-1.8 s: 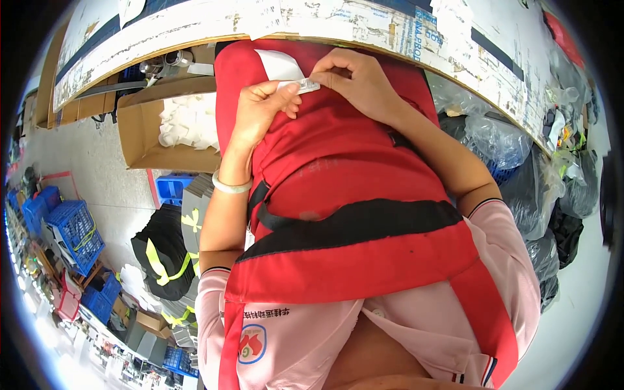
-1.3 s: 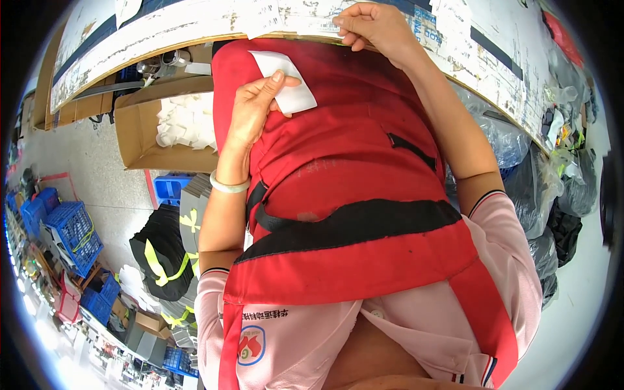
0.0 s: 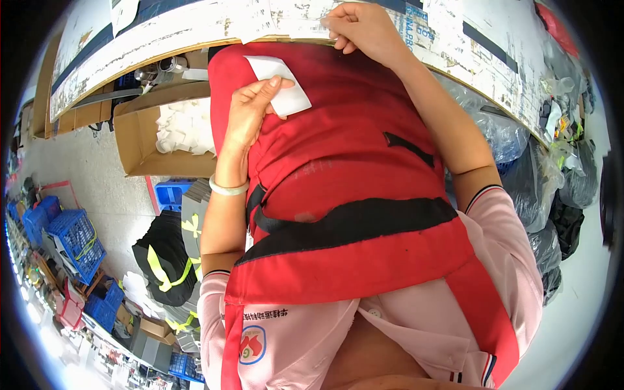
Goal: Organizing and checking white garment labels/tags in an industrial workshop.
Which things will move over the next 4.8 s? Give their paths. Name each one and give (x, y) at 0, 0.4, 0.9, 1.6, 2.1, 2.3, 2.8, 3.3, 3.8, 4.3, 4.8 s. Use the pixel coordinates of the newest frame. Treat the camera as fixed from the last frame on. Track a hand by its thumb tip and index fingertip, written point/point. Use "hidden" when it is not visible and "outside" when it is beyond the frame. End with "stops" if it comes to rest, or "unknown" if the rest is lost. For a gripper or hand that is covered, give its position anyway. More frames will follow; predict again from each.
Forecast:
white label backing sheet: (280, 85) (276, 86) (198, 109) (150, 152) hidden hidden hidden hidden hidden hidden hidden
white strip of barcode labels: (253, 18) (253, 18) (253, 18) (237, 0) (236, 97) (255, 120) (253, 130) (260, 123) (271, 116) (263, 107) (261, 107)
small white barcode label: (310, 26) (440, 30) (447, 39) hidden hidden hidden hidden hidden hidden hidden hidden
small white barcode label: hidden hidden hidden hidden hidden hidden hidden (261, 79) (277, 74) (323, 28) (310, 30)
left hand: (277, 78)/(292, 86) (271, 83)/(283, 85) (192, 113)/(196, 101) (193, 125)/(190, 119) (238, 70)/(248, 69) (266, 94)/(270, 92) (268, 90)/(271, 87) (270, 83)/(273, 81) (275, 86)/(281, 83) (257, 75)/(264, 76) (255, 75)/(262, 77)
right hand: (330, 22)/(331, 27) (454, 35)/(449, 37) (453, 39)/(455, 35) (264, 34)/(260, 22) (268, 110)/(267, 102) (283, 67)/(281, 68) (281, 88)/(275, 94) (284, 75)/(280, 82) (297, 65)/(297, 69) (340, 23)/(340, 27) (326, 24)/(331, 28)

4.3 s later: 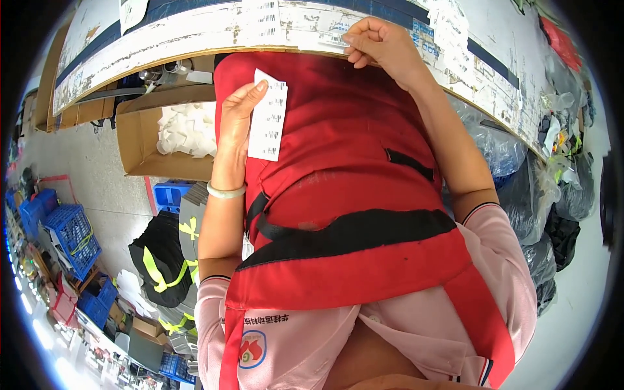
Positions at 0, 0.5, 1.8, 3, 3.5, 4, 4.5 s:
white strip of barcode labels: (268, 118) (267, 118) (267, 119) (275, 121) (294, 122) (288, 123) (269, 126)
small white barcode label: (330, 41) (317, 42) (314, 42) hidden hidden hidden hidden
small white barcode label: hidden hidden hidden hidden hidden (283, 89) (297, 98)
left hand: (263, 85)/(270, 86) (261, 85)/(267, 87) (262, 86)/(268, 86) (268, 87)/(272, 89) (285, 89)/(289, 91) (267, 84)/(278, 89) (237, 82)/(252, 86)
right hand: (347, 37)/(347, 41) (333, 37)/(337, 41) (334, 35)/(338, 41) (388, 64)/(387, 61) (315, 90)/(310, 90) (305, 91)/(303, 90) (325, 98)/(322, 93)

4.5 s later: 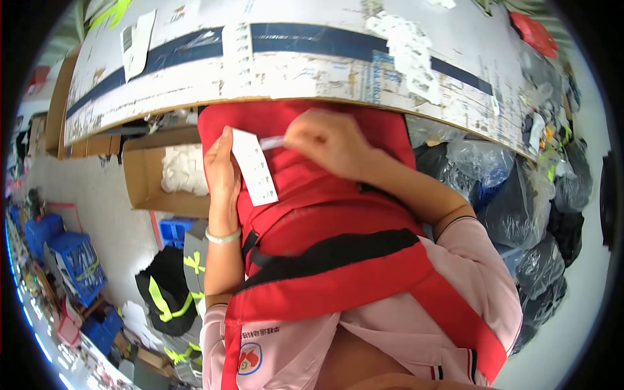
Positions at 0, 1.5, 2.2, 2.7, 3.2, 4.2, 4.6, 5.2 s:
white strip of barcode labels: (254, 168) (259, 163) (258, 163) (254, 167) (263, 160) (283, 160) (272, 166) (270, 166)
small white barcode label: (272, 143) (289, 90) (287, 91) (412, 77) hidden hidden hidden hidden
small white barcode label: hidden hidden hidden hidden hidden (274, 135) (296, 88) (290, 88)
left hand: (226, 130)/(239, 133) (236, 125)/(250, 129) (237, 126)/(248, 129) (233, 128)/(244, 132) (235, 126)/(250, 125) (279, 148)/(286, 148) (259, 130)/(275, 136) (262, 133)/(274, 135)
right hand: (295, 141)/(293, 137) (305, 84)/(304, 86) (301, 85)/(303, 87) (422, 77)/(424, 81) (308, 132)/(308, 133) (287, 126)/(288, 123) (311, 81)/(311, 84) (305, 81)/(308, 86)

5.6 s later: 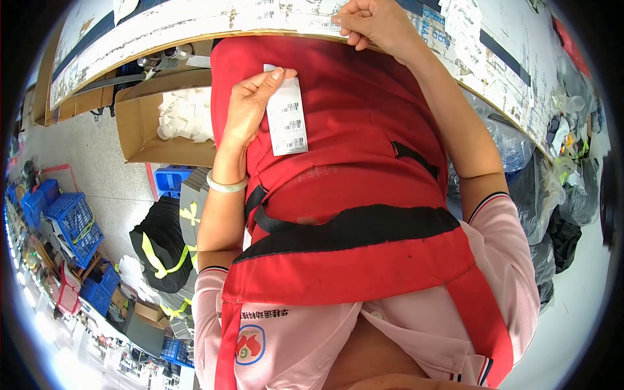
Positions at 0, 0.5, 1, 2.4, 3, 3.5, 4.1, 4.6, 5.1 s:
white strip of barcode labels: (286, 112) (285, 112) (285, 112) (289, 100) (293, 95) (291, 96) stops
small white barcode label: hidden hidden hidden hidden (291, 89) (330, 25) (322, 23) (321, 22) (370, 24)
left hand: (279, 72)/(292, 75) (279, 72)/(292, 75) (280, 73)/(292, 74) (283, 83)/(288, 71) (297, 99)/(298, 82) (271, 69)/(291, 76) (277, 73)/(291, 76) (277, 75)/(289, 75) (268, 69)/(286, 72)

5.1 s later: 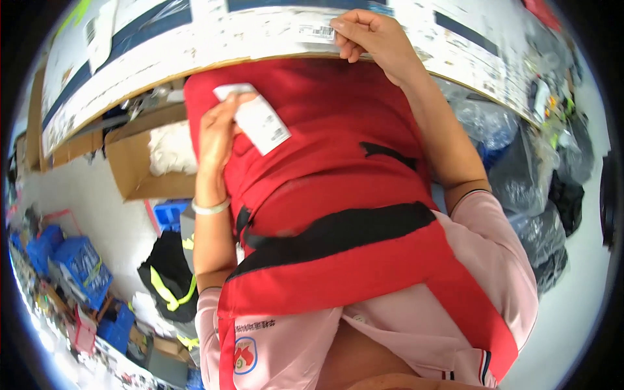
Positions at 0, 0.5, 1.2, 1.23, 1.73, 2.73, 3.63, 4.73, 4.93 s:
white strip of barcode labels: (256, 119) (253, 110) (251, 105) (251, 103) (257, 113) (257, 114) (252, 109) (241, 98) (249, 109)
small white barcode label: (317, 33) (410, 31) hidden hidden hidden hidden hidden hidden hidden
small white barcode label: hidden hidden (257, 115) (257, 114) (275, 44) (270, 42) (414, 29) hidden hidden
small white barcode label: hidden hidden hidden hidden (275, 136) (275, 136) (272, 131) (257, 109) (271, 66)
left hand: (233, 97)/(251, 97) (251, 110)/(250, 94) (265, 122)/(267, 108) (264, 120)/(267, 108) (243, 102)/(263, 106) (248, 105)/(261, 104) (250, 113)/(254, 100) (257, 112)/(263, 107) (237, 103)/(259, 107)
right hand: (335, 25)/(332, 31) (411, 35)/(425, 39) (275, 96)/(276, 94) (275, 96)/(274, 94) (292, 34)/(297, 41) (286, 34)/(292, 42) (427, 29)/(425, 29) (272, 92)/(272, 92) (287, 61)/(286, 63)

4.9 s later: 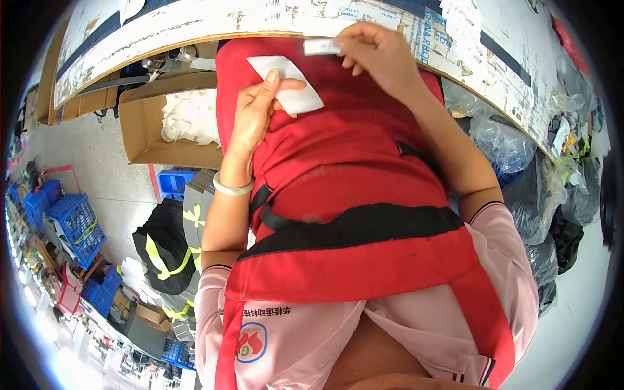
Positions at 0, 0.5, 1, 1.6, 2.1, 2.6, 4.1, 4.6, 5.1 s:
white strip of barcode labels: (266, 14) (266, 14) (266, 14) (266, 14) (266, 14) (266, 14) outside (278, 106) (277, 112)
small white barcode label: (322, 47) (328, 27) (325, 26) (322, 26) (309, 63) (321, 83) hidden hidden hidden
left hand: (279, 77)/(299, 86) (283, 77)/(300, 86) (285, 78)/(301, 86) (285, 78)/(300, 85) (285, 81)/(298, 83) (296, 92)/(300, 90) (210, 77)/(223, 72) (280, 74)/(287, 71) (285, 75)/(293, 69)
right hand: (340, 46)/(336, 48) (350, 21)/(349, 27) (346, 23)/(346, 28) (342, 22)/(346, 29) (334, 54)/(330, 58) (342, 79)/(336, 75) (274, 29)/(274, 23) (308, 48)/(302, 52) (309, 64)/(299, 68)

